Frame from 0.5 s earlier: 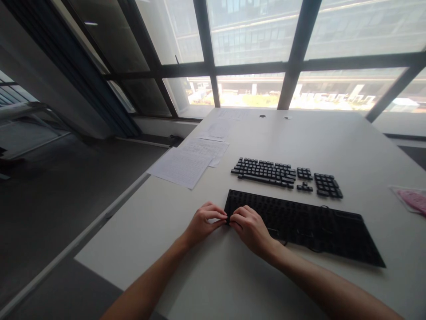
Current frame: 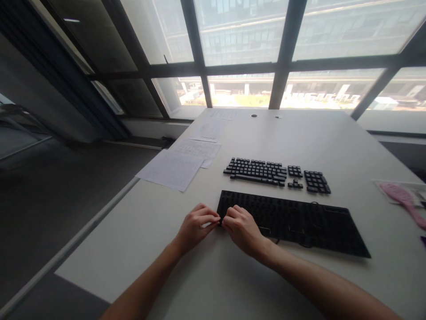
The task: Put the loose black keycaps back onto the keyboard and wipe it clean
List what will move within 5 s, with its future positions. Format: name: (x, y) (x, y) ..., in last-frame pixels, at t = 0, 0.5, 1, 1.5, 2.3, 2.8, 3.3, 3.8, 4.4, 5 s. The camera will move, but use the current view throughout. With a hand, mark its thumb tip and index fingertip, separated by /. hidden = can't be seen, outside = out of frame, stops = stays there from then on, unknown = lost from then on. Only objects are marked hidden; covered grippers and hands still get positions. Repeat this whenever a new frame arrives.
black spacebar keycap: (248, 178) (248, 178) (248, 178) (248, 178) (248, 178) (248, 178) (249, 179) (255, 195) (257, 205) (257, 203)
small black keycap: hidden hidden hidden hidden (232, 176) (232, 176) (231, 178) (233, 216) (233, 222) (234, 222)
left hand: (218, 221)/(220, 224) (218, 221)/(220, 224) (218, 221)/(220, 225) (220, 221)/(219, 223) (210, 205)/(213, 206) (228, 179)/(230, 176) (231, 180)/(233, 179) (233, 215)/(234, 214) (232, 222)/(234, 223) (231, 223)/(235, 225)
right hand: (222, 221)/(227, 229) (223, 222)/(227, 229) (223, 222)/(222, 225) (223, 224)/(224, 228) (228, 218)/(224, 220) (252, 182)/(249, 182) (252, 181)/(252, 183) (261, 199)/(259, 200) (264, 212)/(262, 213) (264, 211)/(261, 212)

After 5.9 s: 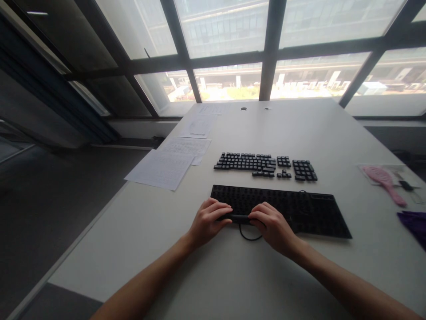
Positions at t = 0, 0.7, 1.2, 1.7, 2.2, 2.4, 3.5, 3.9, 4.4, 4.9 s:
left hand: (231, 221)/(233, 211) (231, 219)/(232, 216) (231, 220)/(234, 218) (214, 205)/(221, 201) (221, 219)/(232, 219) (224, 208)/(233, 206) (228, 225)/(237, 220) (227, 223)/(234, 218) (254, 174)/(255, 172) (255, 175)/(255, 176)
right hand: (253, 219)/(248, 223) (252, 219)/(248, 222) (251, 219)/(254, 228) (266, 217)/(260, 214) (269, 219)/(259, 225) (276, 204)/(266, 203) (268, 226)/(257, 221) (270, 228)/(259, 222) (262, 172)/(261, 175) (259, 174)/(258, 177)

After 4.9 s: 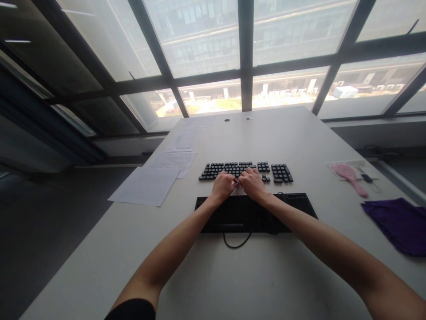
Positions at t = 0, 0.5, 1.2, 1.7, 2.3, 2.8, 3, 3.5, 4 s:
small black keycap: (236, 182) (246, 222) (249, 227) stops
small black keycap: (240, 181) (256, 221) (254, 226) stops
left hand: (237, 183)/(238, 184) (247, 225)/(249, 223) (249, 227)/(251, 230) (249, 227)/(249, 230) (250, 226)/(248, 232) (249, 230)/(251, 231) (246, 212)/(250, 209) (246, 182)/(248, 181) (242, 182)/(243, 182)
right hand: (241, 181)/(241, 185) (257, 220)/(258, 223) (255, 226)/(254, 229) (256, 226)/(256, 233) (255, 225)/(258, 235) (255, 228)/(254, 234) (260, 210)/(256, 211) (253, 180)/(253, 184) (260, 186)/(259, 188)

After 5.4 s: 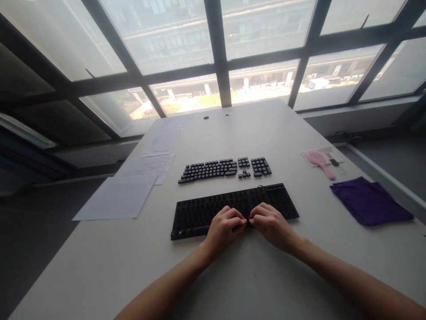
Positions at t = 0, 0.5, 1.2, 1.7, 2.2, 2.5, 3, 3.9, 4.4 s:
small black keycap: (240, 176) (240, 176) (240, 176) (240, 176) (240, 176) (240, 176) (240, 175) (261, 219) (262, 219)
small black keycap: (248, 174) (248, 174) (248, 174) (248, 174) (248, 174) (248, 174) (244, 175) (267, 218) (265, 218)
left hand: (246, 223)/(246, 227) (246, 224)/(246, 229) (244, 225)/(247, 224) (244, 222)/(246, 223) (241, 215)/(243, 214) (237, 181)/(238, 179) (240, 176)/(241, 177) (261, 221)/(263, 220) (263, 221)/(263, 223)
right hand: (251, 220)/(254, 228) (252, 220)/(255, 228) (261, 216)/(252, 218) (262, 215)/(254, 218) (265, 209)/(257, 208) (253, 179)/(250, 181) (244, 176)/(244, 177) (269, 218)/(266, 219) (267, 219)/(264, 220)

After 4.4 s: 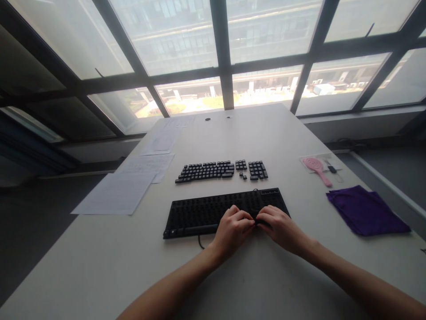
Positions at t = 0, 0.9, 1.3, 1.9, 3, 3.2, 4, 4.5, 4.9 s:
small black keycap: (241, 174) (241, 174) (241, 174) (241, 174) (256, 214) (257, 214) (259, 216) (258, 214) hidden
small black keycap: (244, 177) (244, 177) (244, 177) (244, 177) (269, 219) (267, 218) (264, 219) (264, 219) hidden
left hand: (255, 225)/(256, 227) (256, 224)/(256, 229) (255, 226)/(255, 227) (239, 178)/(241, 178) (256, 215)/(259, 215) (256, 215)/(260, 216) (258, 218)/(262, 218) (256, 216)/(261, 214) (246, 206)/(252, 203)
right hand: (260, 223)/(256, 224) (261, 220)/(263, 229) (258, 235)/(254, 223) (252, 184)/(250, 185) (270, 220)/(269, 222) (268, 220)/(266, 222) (266, 221)/(265, 228) (270, 221)/(264, 223) (286, 203)/(280, 199)

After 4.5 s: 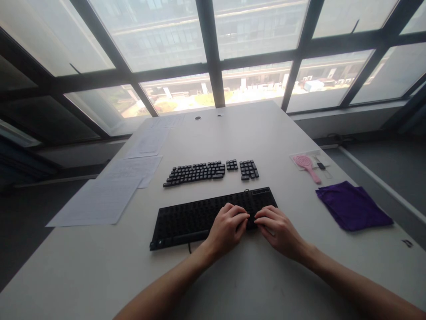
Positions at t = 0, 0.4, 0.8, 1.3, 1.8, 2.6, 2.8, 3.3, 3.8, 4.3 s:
wide black keycap: (246, 178) (246, 178) (246, 178) (246, 181) (262, 209) (268, 220) (268, 220) (268, 218) (269, 223) hidden
small black keycap: (252, 176) (252, 176) (252, 176) (252, 178) (268, 196) (275, 217) (275, 217) (275, 217) (275, 218) hidden
left hand: (246, 220)/(252, 216) (236, 209)/(243, 206) (242, 182)/(244, 180) (245, 182)/(247, 182) (262, 213)/(262, 212) (268, 223)/(269, 222) (269, 222)/(270, 223) (267, 220)/(268, 222) (269, 223)/(268, 225) (268, 222)/(272, 216)
right hand: (261, 224)/(255, 227) (277, 204)/(270, 200) (260, 180)/(255, 181) (254, 178)/(252, 181) (270, 198)/(268, 199) (277, 217)/(275, 222) (276, 218)/(276, 224) (276, 217)/(277, 225) (277, 217)/(277, 226) (264, 182)/(263, 181)

